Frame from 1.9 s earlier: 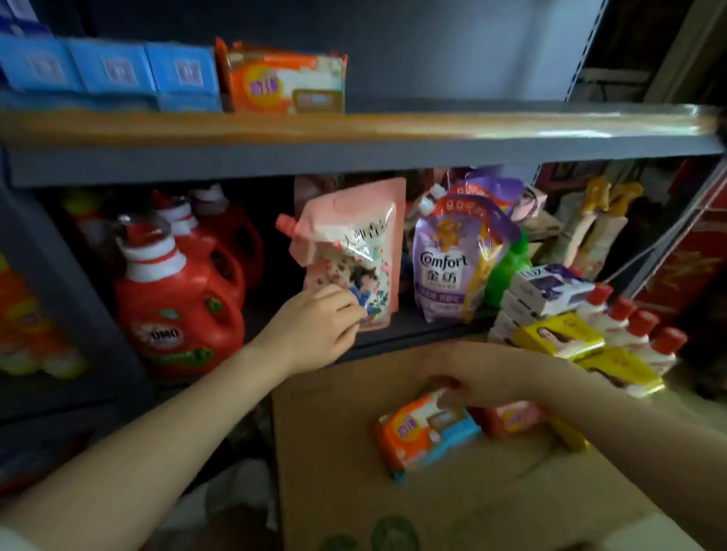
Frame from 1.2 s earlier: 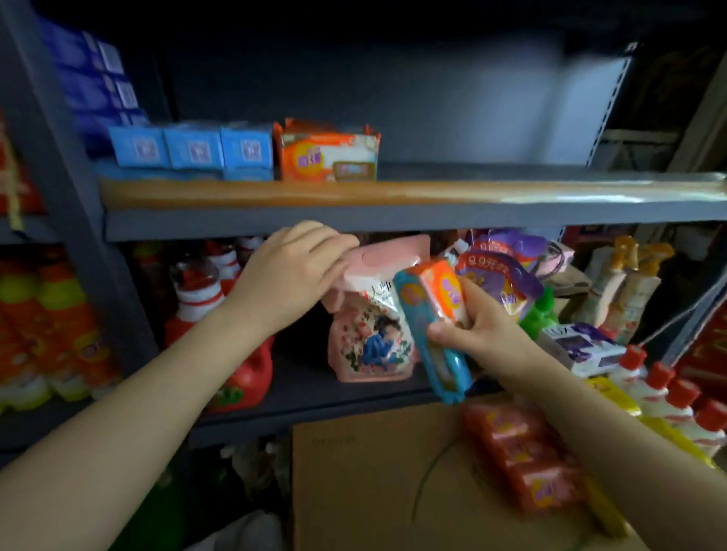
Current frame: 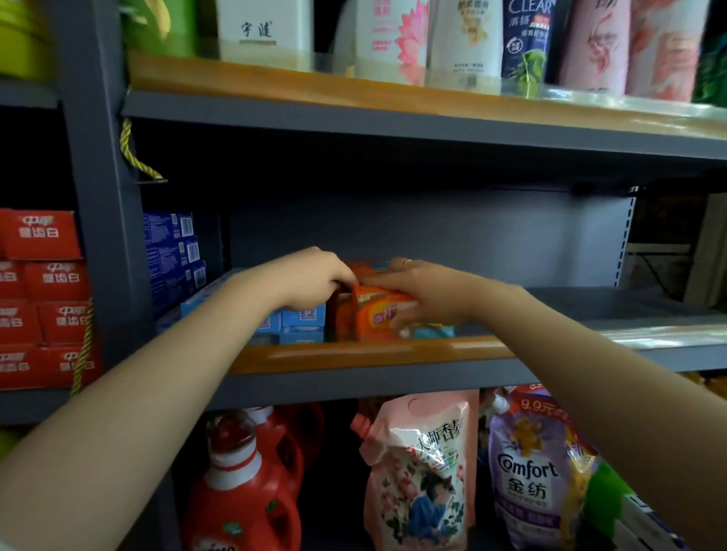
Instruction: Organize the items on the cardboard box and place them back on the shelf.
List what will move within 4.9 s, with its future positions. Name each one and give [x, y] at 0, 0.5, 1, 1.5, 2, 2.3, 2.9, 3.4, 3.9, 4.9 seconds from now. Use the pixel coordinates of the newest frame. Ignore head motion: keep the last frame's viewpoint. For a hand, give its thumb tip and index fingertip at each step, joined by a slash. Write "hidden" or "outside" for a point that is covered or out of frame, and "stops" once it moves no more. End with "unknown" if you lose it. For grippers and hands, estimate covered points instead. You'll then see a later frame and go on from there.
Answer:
orange and blue soap pack: [398, 315] [385, 321] [369, 321] [375, 315] stops
yellow soap bar: outside outside outside outside outside outside outside outside [621, 281] [511, 261]
yellow soap bar: outside outside outside outside outside outside outside outside [530, 287] [437, 303]
left hand: [338, 281]/[359, 292] [326, 318]/[323, 275] [315, 326]/[313, 278] outside outside outside outside [664, 513]/[665, 490] [567, 261]/[577, 237] [497, 252]/[471, 223]
right hand: [383, 317]/[355, 270] [402, 293]/[413, 277] [391, 295]/[406, 276] [586, 541]/[574, 541] outside outside outside outside [529, 299]/[521, 270] [500, 294]/[492, 228]

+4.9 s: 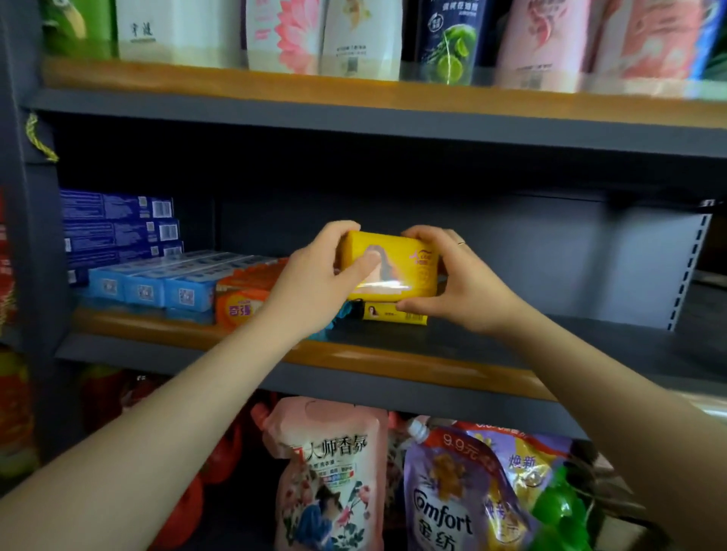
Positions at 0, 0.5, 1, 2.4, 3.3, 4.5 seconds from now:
yellow soap bar: [390, 267] [403, 283] [395, 285] hidden hidden [393, 270]
yellow soap bar: hidden hidden hidden outside outside [515, 309]
yellow soap bar: outside outside outside outside outside [415, 324]
left hand: [377, 255]/[367, 221] [334, 305]/[335, 263] [341, 300]/[341, 263] outside outside [429, 355]/[405, 290]
right hand: [395, 304]/[401, 230] [399, 295]/[409, 266] [385, 304]/[389, 266] outside outside [488, 349]/[521, 285]

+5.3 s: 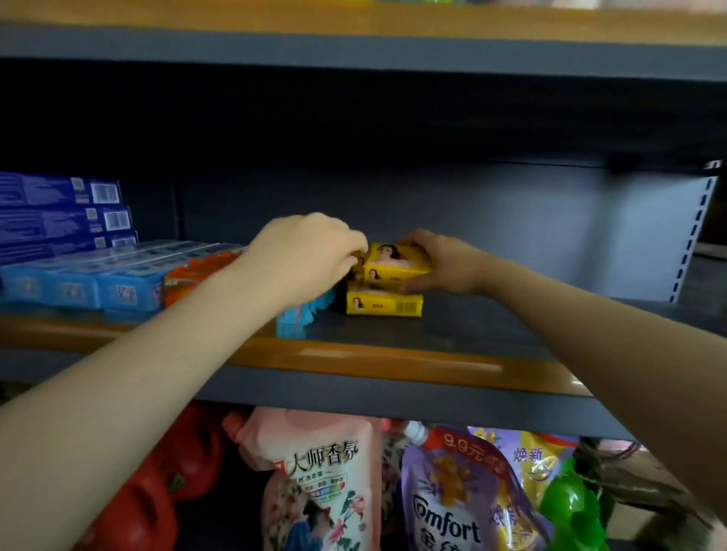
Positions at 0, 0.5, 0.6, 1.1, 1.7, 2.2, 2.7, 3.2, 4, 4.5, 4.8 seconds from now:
yellow soap bar: [396, 264] [377, 272] [376, 271] [388, 269] stops
purple and white Lux soap box: outside outside outside outside outside outside outside [519, 293] [493, 276] [472, 262] [472, 262]
purple and white Lux soap box: outside outside outside outside outside outside outside [432, 362] [438, 303] [463, 263] [462, 312]
left hand: [359, 247]/[366, 242] [310, 318]/[293, 277] [311, 310]/[294, 272] [330, 323]/[333, 312] outside outside outside [412, 373]/[377, 295] [439, 305]/[407, 261] [376, 261]/[394, 248] [374, 265]/[414, 243]
right hand: [397, 290]/[396, 242] [392, 306]/[382, 254] [387, 300]/[382, 252] [382, 267]/[394, 248] outside outside/[653, 525] outside/[672, 487] [507, 305]/[530, 253] [439, 272]/[419, 265] [465, 269]/[467, 243] [466, 316]/[457, 289]

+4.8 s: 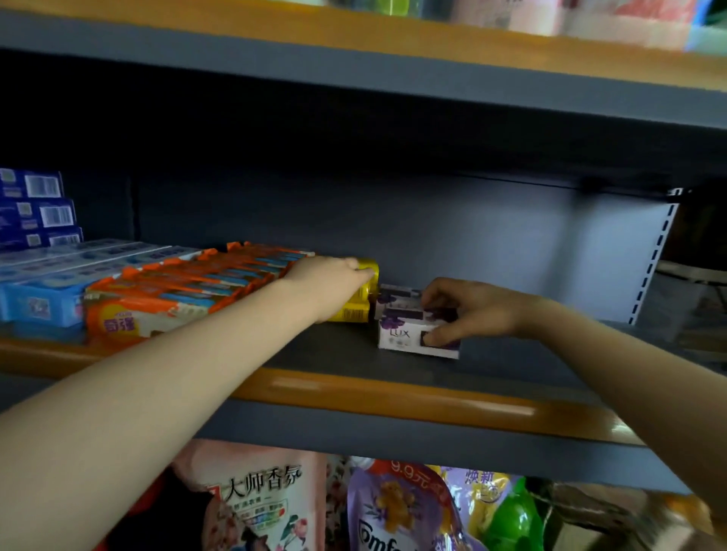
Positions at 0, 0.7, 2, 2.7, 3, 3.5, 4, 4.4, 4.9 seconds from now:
purple and white Lux soap box: [419, 331] [406, 309] hidden hidden [401, 318] stops
pink soap bar: hidden hidden outside outside outside [360, 301] [329, 316] hidden hidden
pink soap bar: hidden hidden outside outside outside [435, 294] [387, 313] [322, 319] [322, 319]
left hand: [333, 278]/[376, 256] [386, 291]/[397, 250] outside outside [252, 533]/[249, 513] [358, 280]/[359, 263] [310, 296]/[331, 282] [263, 271]/[298, 264] [316, 410]/[330, 401]
right hand: [422, 336]/[416, 307] [405, 313]/[406, 294] outside outside outside [420, 307]/[437, 267] [368, 319]/[375, 285] [336, 311]/[339, 277] [343, 310]/[356, 284]

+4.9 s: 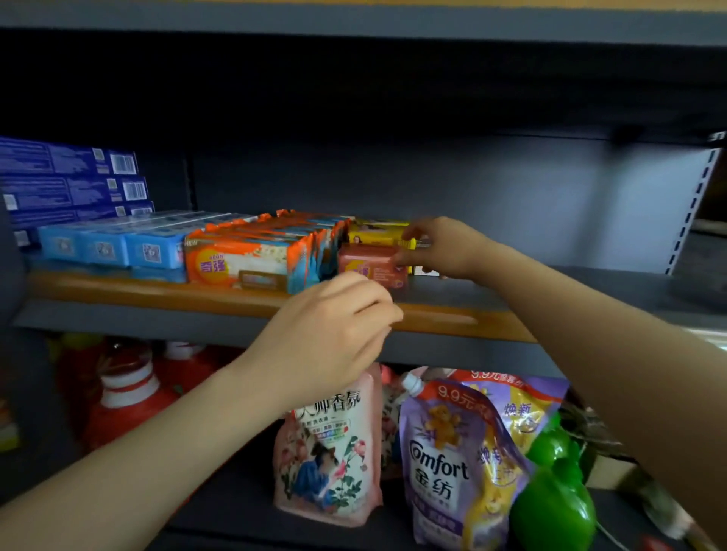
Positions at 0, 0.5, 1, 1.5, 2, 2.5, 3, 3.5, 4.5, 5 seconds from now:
purple and white Lux soap box: [427, 268] [427, 268] hidden hidden hidden hidden hidden hidden [441, 263] [441, 263]
pink soap bar: outside outside outside outside [464, 323] [387, 266] hidden hidden hidden hidden
pink soap bar: outside outside outside outside [392, 547] [311, 272] [362, 255] [359, 284] [375, 281] [375, 281]
left hand: [384, 322]/[393, 318] outside/[405, 547] outside outside [375, 527]/[360, 441] [325, 288]/[299, 234] [373, 274]/[360, 212] [329, 289]/[329, 267] [396, 301]/[386, 266] [403, 268]/[395, 245]
right hand: [391, 256]/[400, 236] outside/[445, 546] outside [469, 550]/[469, 514] [449, 323]/[469, 289] [369, 268]/[376, 243] [373, 261]/[369, 241] [369, 266]/[372, 265] [471, 273]/[452, 265] [462, 264]/[448, 248]

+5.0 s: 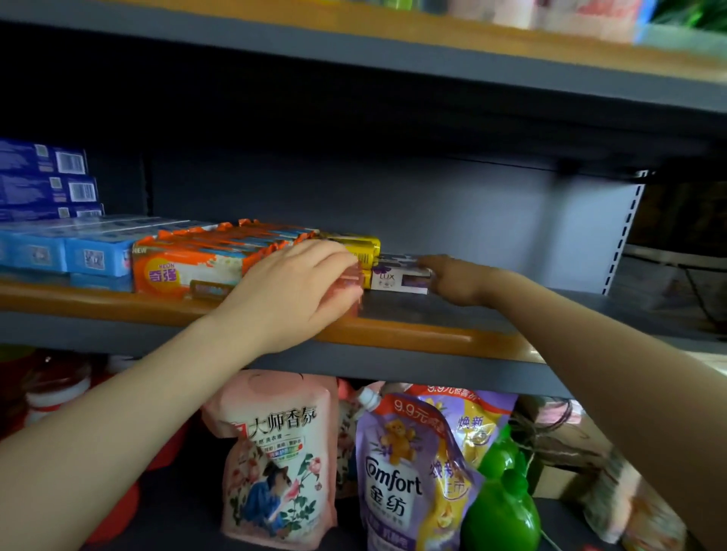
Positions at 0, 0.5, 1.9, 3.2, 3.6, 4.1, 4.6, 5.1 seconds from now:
purple and white Lux soap box: outside outside outside outside outside outside [487, 548] [488, 292]
lilac Safeguard soap box: outside outside outside outside outside outside [581, 485] [579, 283]
left hand: [359, 283]/[353, 261] [377, 225]/[392, 230] [386, 266]/[376, 265] outside/[475, 536] outside outside outside/[426, 466] [469, 284]/[439, 241]
right hand: [421, 281]/[408, 264] [416, 279]/[408, 264] [410, 285]/[409, 264] [501, 503]/[490, 481] outside outside outside/[580, 446] [575, 305]/[593, 253]

